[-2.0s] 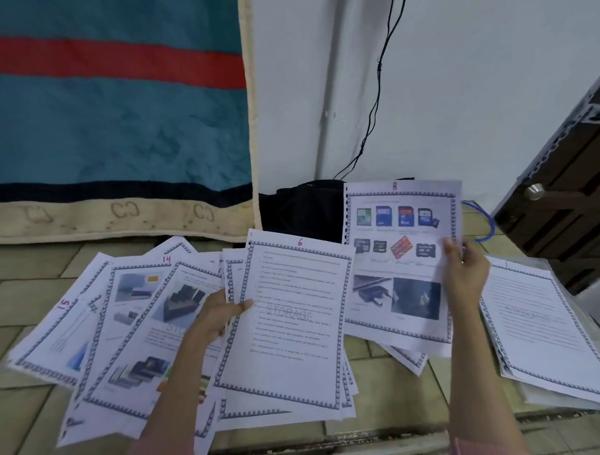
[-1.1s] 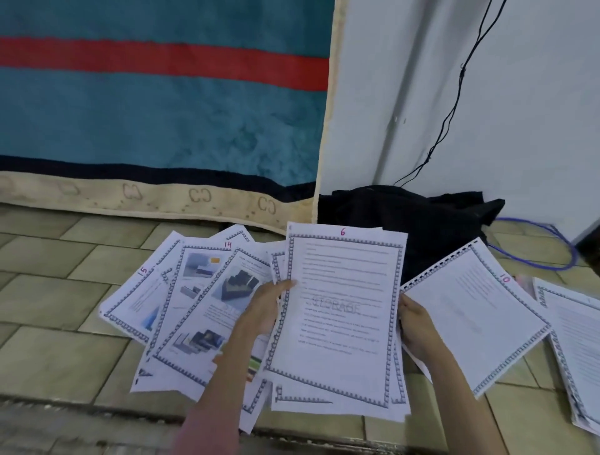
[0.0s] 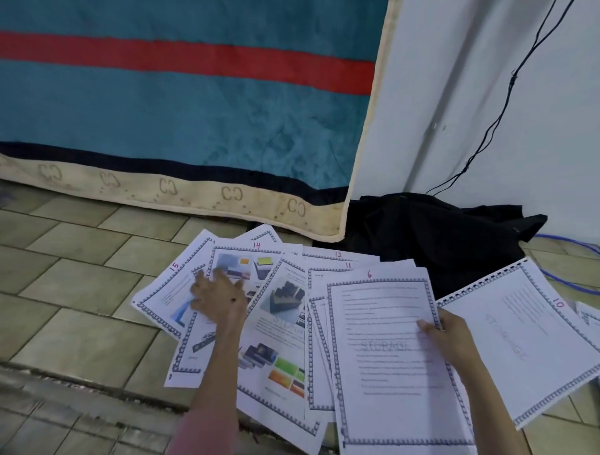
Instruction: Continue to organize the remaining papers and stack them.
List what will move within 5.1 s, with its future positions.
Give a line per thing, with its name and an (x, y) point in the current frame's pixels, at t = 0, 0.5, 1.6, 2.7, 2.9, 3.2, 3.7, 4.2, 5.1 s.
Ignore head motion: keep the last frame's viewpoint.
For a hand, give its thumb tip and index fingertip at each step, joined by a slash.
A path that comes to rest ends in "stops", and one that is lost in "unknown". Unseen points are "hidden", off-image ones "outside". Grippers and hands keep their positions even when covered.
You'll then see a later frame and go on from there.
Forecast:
paper stack with top page numbered 6: (394, 361) (393, 361) (392, 359) (310, 313) (309, 318) (344, 301) (310, 311) (270, 298) (265, 258)
paper stack with top page numbered 11: (319, 375) (319, 375) (319, 375) (319, 375) (319, 375) (319, 375) (319, 375) (319, 375) (369, 331)
sheet numbered 9 with monitor picture: (262, 234) (262, 234) (219, 263) (182, 237) (175, 214) (215, 255) (232, 304) hidden hidden
sheet numbered 14 with card pictures: (225, 291) (241, 279) (251, 269) stops
left hand: (243, 282)/(221, 277) (234, 279)/(215, 274) (198, 265)/(192, 264) (126, 172)/(126, 162) (107, 143)/(111, 132) (159, 192)/(159, 187) (234, 243)/(238, 263) (243, 249)/(247, 241) (243, 205)/(247, 197)
right hand: (420, 324)/(416, 319) (418, 326)/(412, 321) (417, 325)/(412, 318) (345, 295)/(343, 287) (343, 294)/(341, 288) (373, 284)/(376, 282) (350, 293)/(346, 289) (309, 279)/(315, 263) (327, 280)/(321, 291)

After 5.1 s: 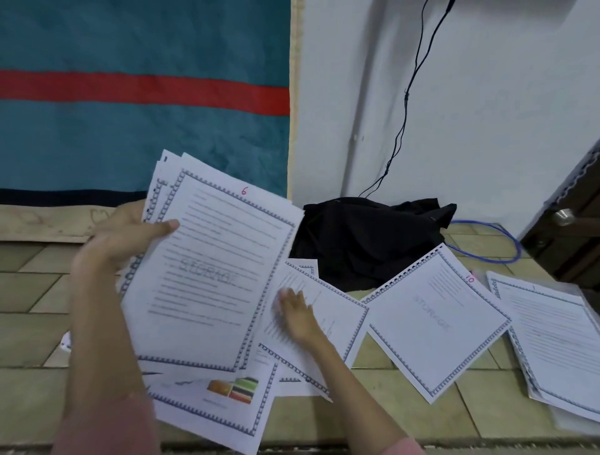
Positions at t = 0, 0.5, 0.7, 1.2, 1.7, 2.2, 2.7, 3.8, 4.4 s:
paper stack with top page numbered 6: (208, 272) (349, 289) (415, 299) (431, 317) (472, 247) (462, 258) (451, 254) (393, 263) (388, 260)
paper stack with top page numbered 11: (314, 324) (329, 308) stops
left hand: (180, 224)/(183, 216) (319, 264)/(319, 261) (376, 279)/(368, 268) (399, 299)/(392, 282) (415, 253)/(410, 232) (416, 273)/(385, 242) (389, 281)/(360, 258) (366, 255)/(362, 249) (368, 268)/(350, 252)
right hand: (275, 286)/(274, 298) (386, 293)/(383, 289) (450, 311)/(460, 310) (462, 326)/(486, 320) (498, 257)/(509, 248) (491, 266)/(501, 258) (479, 263)/(490, 253) (415, 278)/(423, 262) (403, 287)/(416, 269)

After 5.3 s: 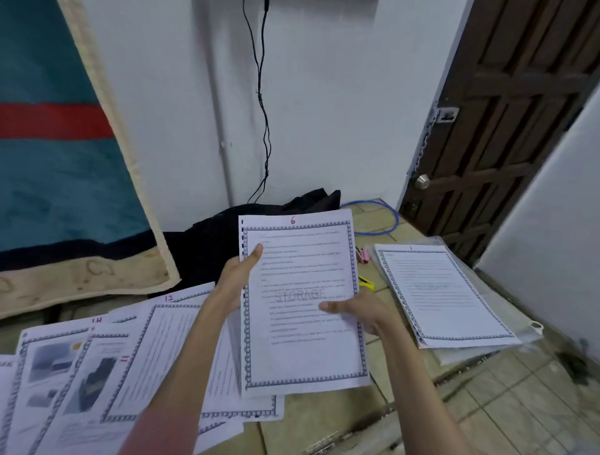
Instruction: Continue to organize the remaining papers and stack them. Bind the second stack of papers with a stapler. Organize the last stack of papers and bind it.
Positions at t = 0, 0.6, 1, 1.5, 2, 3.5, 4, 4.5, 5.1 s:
paper stack with top page numbered 6: (302, 300) (344, 295) (339, 281) (345, 261) (343, 265) (442, 260) (448, 279) (263, 351) (263, 351)
paper stack with top page numbered 11: (169, 361) (169, 361) (169, 361) (169, 361) (169, 361) (169, 361) (169, 361) (205, 362) (215, 383)
yellow stapler: (366, 283) (366, 283) (351, 261) (330, 230) (319, 243) (360, 295) stops
sheet numbered 13 with colorful pictures: (84, 394) (84, 394) (84, 394) (84, 394) (84, 394) (84, 394) (84, 394) (84, 394) outside
left hand: (267, 245)/(274, 254) (288, 271)/(289, 276) (289, 271)/(290, 277) (307, 270)/(311, 275) (311, 272)/(314, 278) (387, 277)/(374, 261) (417, 304)/(408, 284) (258, 318)/(249, 293) (109, 374)/(89, 373)
right hand: (321, 308)/(322, 289) (334, 333)/(333, 325) (362, 280)/(357, 283) (322, 234)/(318, 223) (308, 249)/(305, 246) (469, 270)/(461, 255) (437, 297)/(453, 287) (294, 307)/(284, 296) (218, 358)/(226, 341)

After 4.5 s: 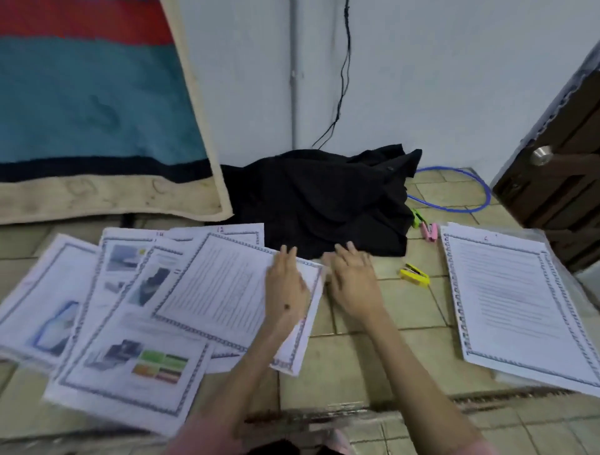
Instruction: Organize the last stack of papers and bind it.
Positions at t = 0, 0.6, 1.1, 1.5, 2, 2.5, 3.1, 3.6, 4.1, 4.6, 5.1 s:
paper stack with top page numbered 11: (236, 298) (274, 312) (316, 296) (335, 294) (342, 300) (274, 282) (260, 284) (331, 229) (272, 284) (258, 312) (289, 290)
sheet numbered 12: (239, 233) (239, 233) (239, 233) (239, 233) (239, 233) (239, 233) (261, 364) (248, 192) hidden hidden hidden
sheet numbered 13 with colorful pictures: (136, 352) (151, 361) (165, 336) (185, 331) (194, 332) (160, 344) (160, 344) (165, 330) (141, 338) (155, 320) hidden
sheet numbered 14 with card pictures: (114, 272) (114, 272) (114, 272) (86, 288) (9, 270) (9, 270) (9, 270) (9, 270) (9, 270) (9, 270) (80, 337)
left hand: (295, 270)/(291, 243) (159, 284)/(146, 278) (150, 283)/(138, 274) (164, 285)/(144, 273) (151, 275)/(150, 272) (154, 281)/(136, 264) (146, 281)/(118, 271) (149, 280)/(117, 277) (116, 283)/(118, 276) (171, 282)/(173, 273) (147, 249)/(155, 247)
right hand: (334, 269)/(327, 255) (251, 297)/(261, 283) (310, 286)/(322, 280) (332, 287)/(336, 281) (338, 289)/(343, 288) (271, 269)/(275, 267) (257, 273)/(266, 265) (309, 223)/(311, 202) (237, 279)/(251, 271) (248, 304)/(256, 288) (273, 292)/(282, 278)

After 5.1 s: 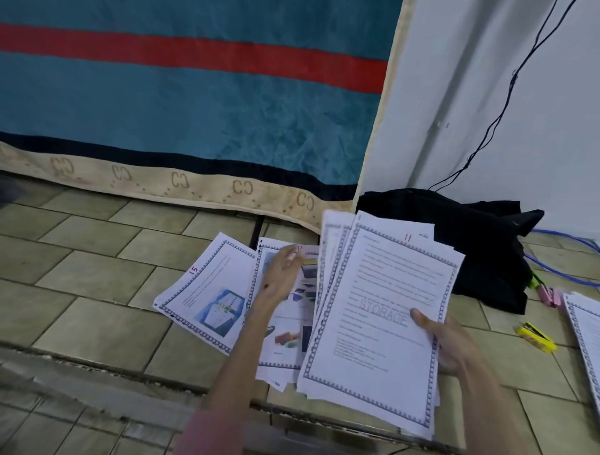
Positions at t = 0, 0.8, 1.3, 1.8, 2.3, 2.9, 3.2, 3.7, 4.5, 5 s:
paper stack with top page numbered 11: (382, 319) (303, 306) (272, 324) (360, 226) (408, 254) (399, 256) (400, 259) (401, 262) (423, 266) (422, 263)
left hand: (305, 250)/(300, 249) (242, 278)/(242, 279) (212, 310)/(175, 316) (316, 245)/(310, 236) (371, 259)/(362, 250) (371, 273)/(360, 264) (367, 296)/(356, 284) (361, 311)/(351, 301) (382, 183)/(387, 181) (385, 175)/(392, 179)
right hand: (409, 316)/(402, 305) (316, 281)/(315, 263) (274, 291)/(276, 264) (392, 230)/(392, 213) (424, 278)/(438, 256) (411, 289)/(422, 271) (408, 305)/(420, 289) (417, 313)/(420, 301) (461, 258)/(461, 243) (457, 246)/(461, 233)

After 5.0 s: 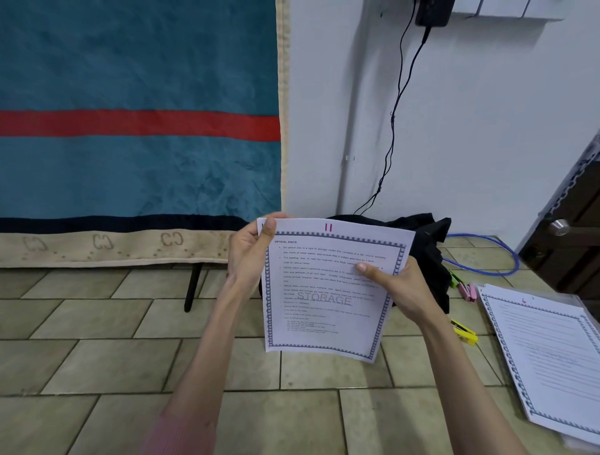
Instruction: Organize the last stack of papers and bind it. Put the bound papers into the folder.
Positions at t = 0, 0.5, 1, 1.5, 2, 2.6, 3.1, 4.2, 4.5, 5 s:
paper stack with top page numbered 11: (328, 286) (326, 290) (324, 293) (356, 301) (383, 319) (391, 344) (384, 344) (391, 347) (385, 345) (356, 329)
yellow stapler: (464, 332) (464, 332) (464, 332) (464, 324) (463, 317) (409, 223) (424, 254) (422, 252) (416, 252) (437, 335)
left hand: (279, 214)/(289, 216) (295, 248)/(291, 245) (300, 267)/(295, 260) (339, 247)/(343, 249) (382, 269)/(384, 271) (397, 281)/(403, 284) (393, 267)/(400, 278) (402, 269)/(410, 280) (402, 274)/(407, 276) (359, 264)/(365, 265)
right hand: (358, 265)/(359, 252) (352, 274)/(355, 257) (349, 290)/(353, 272) (421, 279)/(404, 273) (454, 318)/(455, 310) (404, 222)/(400, 217) (411, 260)/(405, 244) (398, 256)/(398, 252) (397, 256)/(394, 245) (429, 335)/(438, 323)

